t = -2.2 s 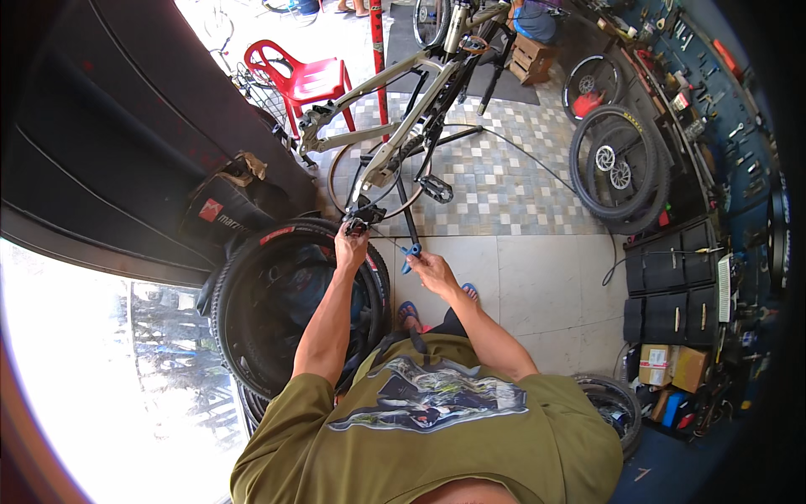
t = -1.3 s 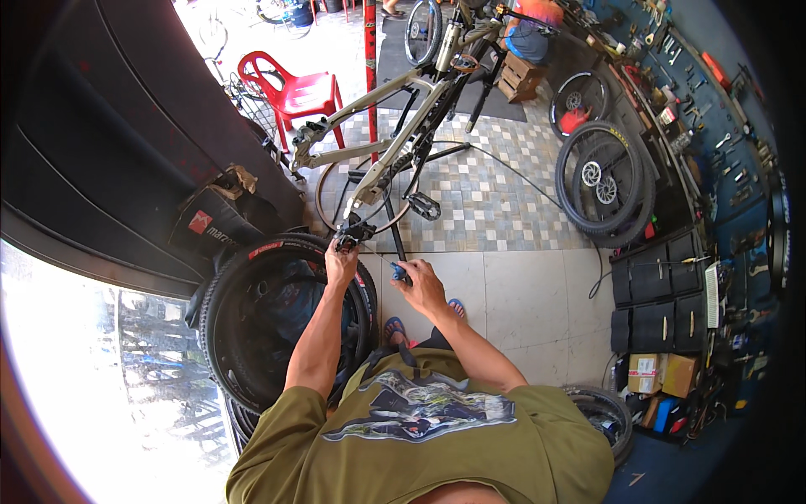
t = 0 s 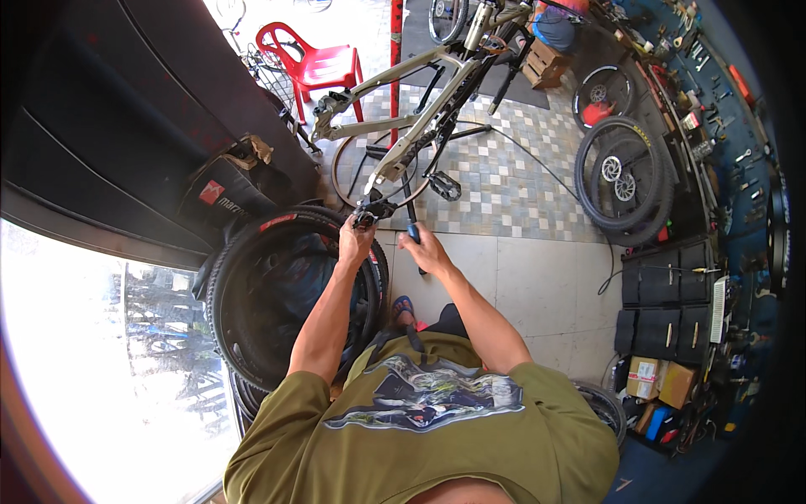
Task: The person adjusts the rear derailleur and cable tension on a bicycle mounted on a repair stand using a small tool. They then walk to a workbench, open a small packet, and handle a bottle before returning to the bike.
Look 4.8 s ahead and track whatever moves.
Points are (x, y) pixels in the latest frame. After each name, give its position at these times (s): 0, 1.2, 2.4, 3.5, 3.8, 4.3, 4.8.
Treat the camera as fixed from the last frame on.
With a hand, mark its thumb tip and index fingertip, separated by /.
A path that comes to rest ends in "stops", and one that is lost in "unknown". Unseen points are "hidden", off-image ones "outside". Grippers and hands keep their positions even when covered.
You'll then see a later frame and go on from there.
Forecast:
blue T-handle hex key: (412, 232) (383, 229) (389, 228) (400, 236) (391, 260) (359, 246) (343, 217)
left hand: (375, 223)/(370, 216) (373, 230)/(368, 222) (375, 234)/(370, 224) (372, 237)/(363, 220) (400, 290)/(388, 256) (345, 251)/(349, 243) (325, 200)/(332, 201)
right hand: (400, 237)/(408, 239) (381, 235)/(389, 235) (381, 234)/(389, 238) (391, 240)/(393, 245) (393, 248)/(383, 255) (372, 253)/(361, 251) (383, 259)/(380, 256)

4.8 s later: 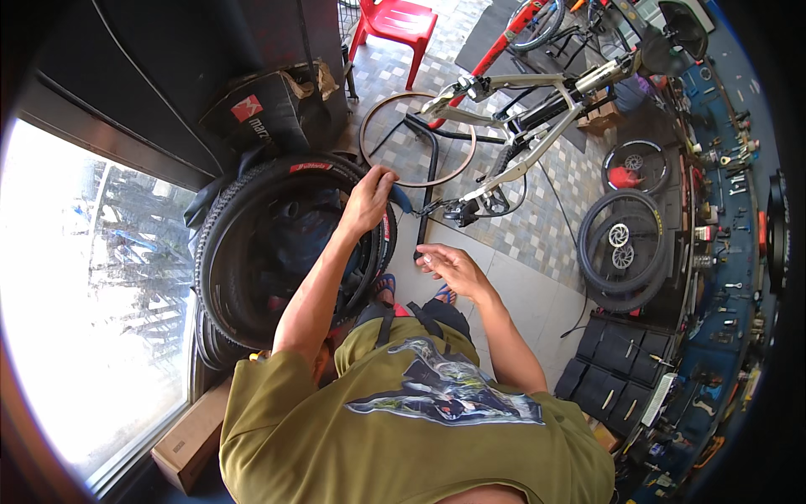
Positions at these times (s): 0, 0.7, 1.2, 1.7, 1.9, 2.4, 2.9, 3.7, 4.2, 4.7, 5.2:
blue T-handle hex key: (399, 198) (409, 191) (409, 194) (394, 184) (397, 176) (404, 194) (406, 195) (391, 193) (423, 279) (458, 294) (455, 291)
left hand: (388, 173)/(391, 175) (404, 168)/(402, 169) (410, 173)/(384, 173) (416, 178)/(385, 168) (410, 174)/(388, 170) (403, 160)/(402, 175) (403, 163)/(398, 178) (383, 155)/(387, 170) (422, 241)/(420, 247) (404, 207)/(395, 191) (396, 200)/(395, 195)
right hand: (426, 257)/(418, 250) (438, 264)/(433, 255) (451, 229)/(465, 206) (433, 217)/(446, 202) (427, 213)/(440, 207) (428, 209)/(442, 210) (430, 209)/(441, 209) (430, 216)/(442, 201) (414, 292)/(417, 267) (449, 302)/(456, 292) (447, 298)/(454, 291)

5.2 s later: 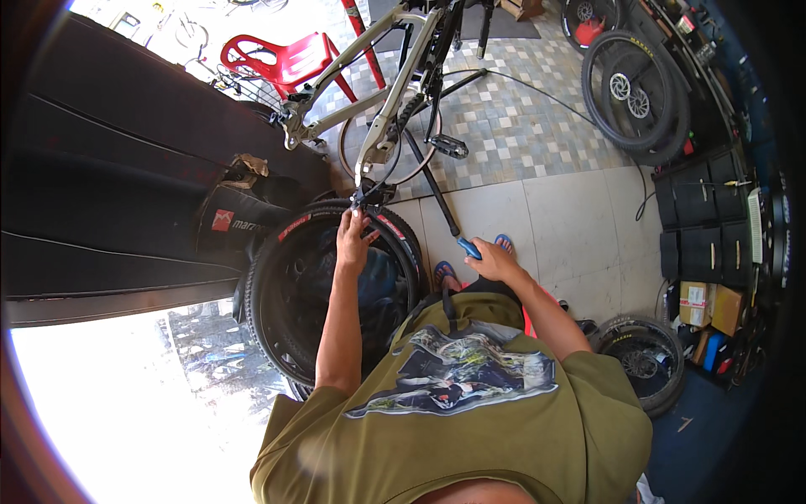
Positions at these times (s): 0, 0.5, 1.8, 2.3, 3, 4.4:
blue T-handle hex key: (470, 248) (480, 255) (485, 257) (525, 233) (577, 227) (585, 234)
black rear derailleur: (375, 195) (375, 196) (365, 201) (366, 204) (363, 211) hidden
left hand: (354, 211)/(359, 206) (389, 228)/(371, 205) (378, 216)/(371, 219) (369, 222)/(365, 227) (372, 224)/(368, 232) (408, 112)/(380, 87)
right hand: (465, 260)/(471, 248) (474, 265)/(481, 254) (482, 267)/(490, 258) (524, 241)/(528, 233) (574, 235)/(576, 226) (580, 241)/(584, 237)

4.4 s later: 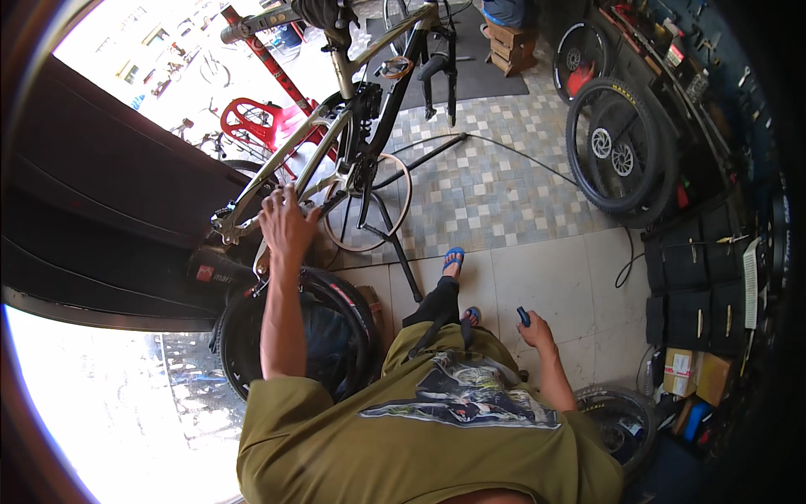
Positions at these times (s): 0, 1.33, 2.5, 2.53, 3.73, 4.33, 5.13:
blue T-handle hex key: (524, 316) (554, 317) (670, 391) (680, 389) (746, 364) hidden hidden
left hand: (316, 215)/(294, 195) (431, 236)/(417, 205) (684, 354)/(675, 345) (687, 354)/(678, 347) (750, 336)/(747, 333) (760, 317)/(758, 314) (758, 295)/(756, 295)
right hand: (516, 324)/(524, 319) (544, 325)/(551, 320) (664, 385)/(658, 390) (676, 383)/(669, 388) (739, 370)/(742, 369) unknown

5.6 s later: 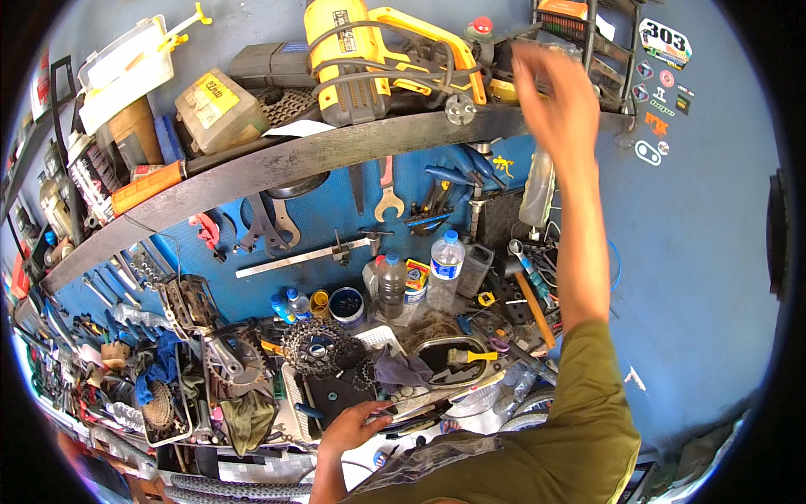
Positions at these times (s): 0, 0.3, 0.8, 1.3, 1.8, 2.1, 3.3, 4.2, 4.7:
green dish soap bottle with red cap: (480, 43) (486, 44) (564, 46) (421, 313) (319, 391) (310, 418) (319, 431) (318, 448) (324, 473)
left hand: (391, 420)/(390, 406) (403, 417)/(401, 403) (381, 418)/(378, 402) (361, 388)/(357, 358) (303, 387)/(295, 359) (320, 422)/(298, 393) (284, 431)/(309, 420) (342, 454)/(315, 439) (341, 480)/(339, 455)
right hand: (521, 66)/(520, 56) (487, 23)/(488, 11) outside (419, 271)/(420, 255) (298, 352)/(294, 350) (291, 401)/(289, 389) (302, 396)/(298, 391) (296, 431)/(311, 431) (309, 459)/(317, 439)

